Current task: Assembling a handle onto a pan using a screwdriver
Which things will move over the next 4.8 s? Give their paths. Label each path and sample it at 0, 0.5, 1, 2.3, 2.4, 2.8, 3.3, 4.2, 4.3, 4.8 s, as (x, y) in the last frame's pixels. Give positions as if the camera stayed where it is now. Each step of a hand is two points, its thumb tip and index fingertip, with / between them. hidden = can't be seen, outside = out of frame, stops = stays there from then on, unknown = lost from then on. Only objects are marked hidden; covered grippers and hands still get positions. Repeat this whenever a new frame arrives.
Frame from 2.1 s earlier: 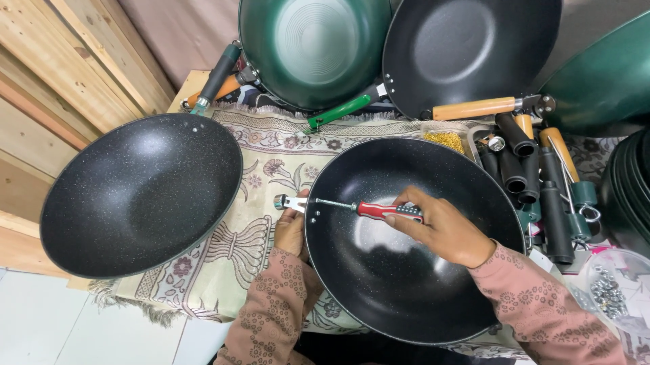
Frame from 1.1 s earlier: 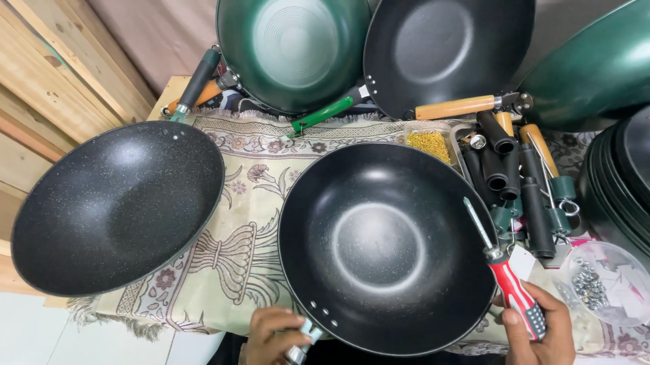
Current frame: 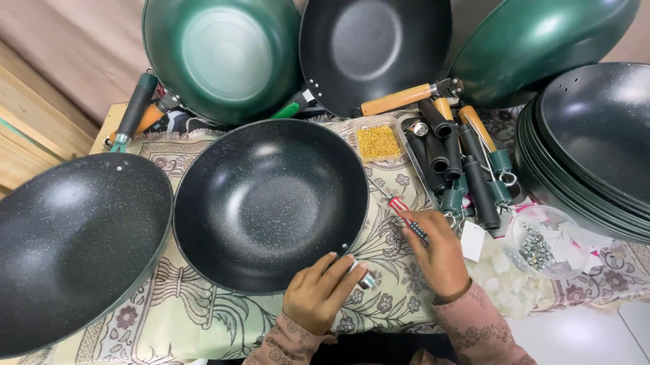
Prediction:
flag-patterned screwdriver: (402, 211) (391, 197) (392, 196) (396, 203) stops
black tubular handle grip: (480, 193) (480, 193) (480, 193) (499, 186) (489, 203) (469, 239) (430, 275) (414, 272) (409, 273) (406, 271)
left hand: (349, 277)/(362, 265) (359, 294)/(363, 288) (359, 285)/(357, 258) (360, 257)/(365, 240) (361, 253)/(365, 235) (363, 252)/(364, 235) (364, 252)/(365, 233) (364, 251)/(367, 232) (361, 250)/(366, 234) (357, 245)/(363, 231)
right hand: (404, 231)/(403, 213) (399, 218)/(392, 200) (398, 215)/(396, 198) (502, 221)/(524, 186) (485, 235)/(514, 197) (464, 259)/(480, 224) (448, 302)/(438, 272) (423, 295)/(426, 274) (415, 298)/(420, 275) (409, 292)/(417, 273)

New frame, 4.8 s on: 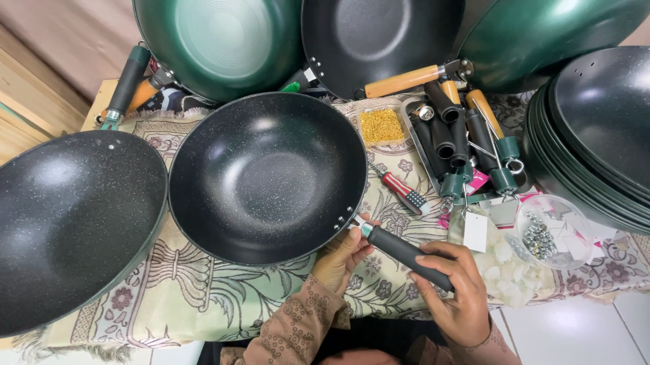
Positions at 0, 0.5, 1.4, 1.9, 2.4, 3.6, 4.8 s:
black speckled wok with metal handle bracket: (268, 179) (267, 179) (253, 179) (242, 183) (242, 183) (244, 185) (253, 183)
black tubular handle grip: (410, 258) (409, 258) (373, 264) (333, 300) stops
large speckled wok with black and green handle: (60, 230) (60, 230) (14, 245) (31, 225) (35, 236) (46, 204) (59, 203)
left hand: (358, 231)/(364, 217) (357, 230)/(364, 215) (89, 308)/(53, 312) (98, 276)/(88, 276) (129, 241)/(124, 236) (131, 200)/(133, 185) (170, 286)/(162, 271)
right hand: (411, 279)/(420, 259) (410, 279)/(417, 260) (394, 286)/(397, 262) (252, 330)/(229, 303) (178, 337)/(144, 301) (235, 269)/(217, 260) (316, 306)/(306, 284)

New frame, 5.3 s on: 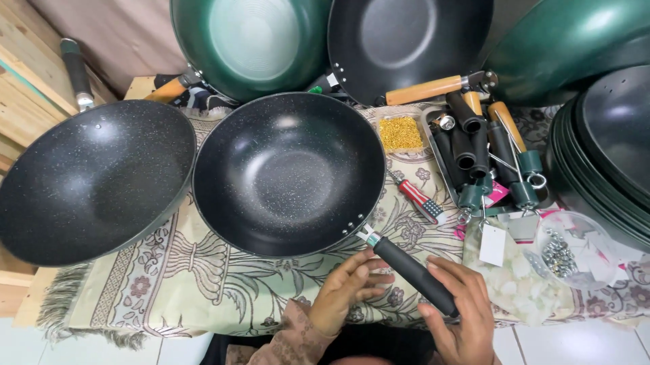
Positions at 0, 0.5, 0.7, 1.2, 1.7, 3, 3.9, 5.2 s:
black tubular handle grip: (415, 276) (429, 277) (430, 277) (429, 281) (429, 280) (423, 278) (422, 280) (429, 277)
green end cap with rod and hanging ring: (471, 197) (471, 197) (471, 197) (471, 197) (471, 197) (476, 197) (560, 234) outside
left hand: (363, 269)/(375, 252) (380, 253)/(390, 232) (379, 250)/(390, 231) (378, 248)/(392, 235) (377, 248)/(391, 232) (381, 257)/(392, 244) (380, 255)/(393, 242) (382, 249)/(394, 239)
right hand: (414, 306)/(429, 271) (421, 312)/(448, 283) (430, 324)/(452, 293) (427, 325)/(453, 303) (446, 329)/(451, 304) (463, 232)/(485, 189) (546, 242)/(561, 234) outside

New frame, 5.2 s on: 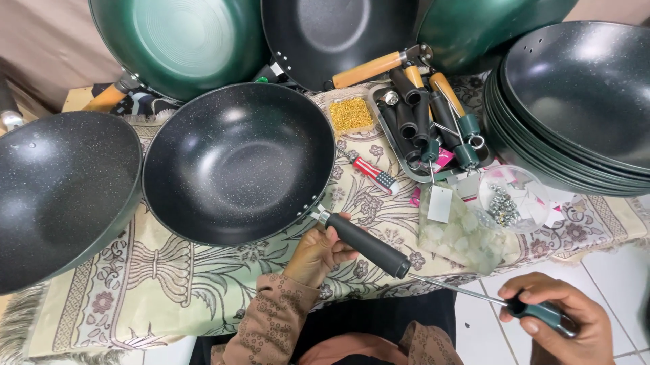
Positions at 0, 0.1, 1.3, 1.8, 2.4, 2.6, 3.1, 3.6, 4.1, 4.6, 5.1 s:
green end cap with rod and hanging ring: (534, 312) (516, 309) (421, 282) (417, 277) (417, 279) (415, 276) (421, 268) (426, 263) stops
left hand: (334, 228)/(345, 217) (334, 228)/(346, 216) (375, 260)/(384, 239) (376, 258)/(386, 236) (384, 271)/(386, 236) (383, 269)/(386, 235) (389, 262)/(390, 232) (391, 257)/(391, 226) (392, 257)/(391, 224) (403, 270)/(401, 233) (404, 272)/(402, 234)
right hand: (522, 322)/(524, 300) (500, 323)/(503, 298) (403, 297)/(420, 276) (405, 292)/(418, 268) (397, 302)/(422, 262) (415, 299)/(424, 274) (411, 296)/(436, 256) (409, 286)/(434, 242) (412, 282)/(423, 252) (411, 284)/(427, 252) (413, 284)/(431, 258)

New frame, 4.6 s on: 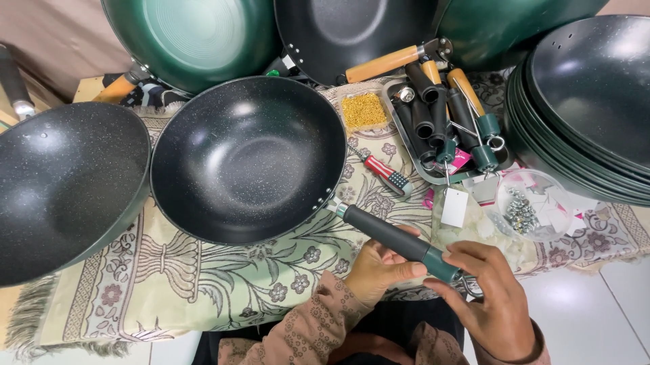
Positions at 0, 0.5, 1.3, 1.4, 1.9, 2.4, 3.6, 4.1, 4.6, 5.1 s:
right hand: (428, 289)/(447, 256) (430, 289)/(450, 263) (452, 301)/(471, 274) (470, 300)/(482, 283) (468, 314)/(477, 292) (463, 312)/(474, 282) (468, 318)/(482, 297) (459, 318)/(481, 283) (473, 298)/(485, 276) (468, 294)/(480, 276)

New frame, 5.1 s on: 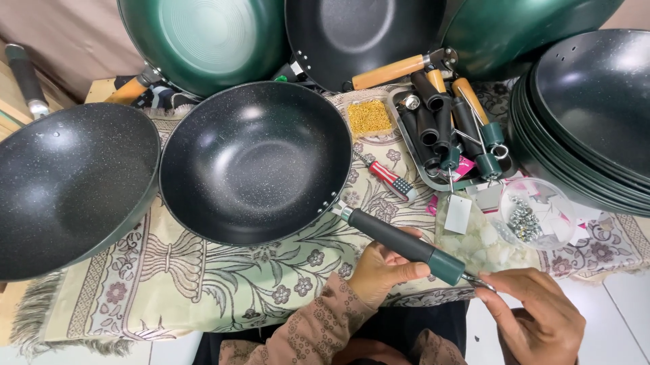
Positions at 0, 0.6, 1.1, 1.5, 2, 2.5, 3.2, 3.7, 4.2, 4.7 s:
left hand: (424, 274)/(419, 235) (424, 273)/(419, 236) (422, 274)/(418, 236) (423, 274)/(420, 236) (422, 274)/(419, 231) (425, 279)/(421, 232) (435, 285)/(432, 246) stops
right hand: (473, 298)/(485, 279) (472, 298)/(482, 276) (471, 307)/(479, 285) (463, 315)/(483, 283) (475, 291)/(483, 277) (460, 304)/(469, 277) (490, 303)/(487, 290) (494, 290)/(475, 311) (485, 296)/(501, 290) (479, 306)/(499, 293)

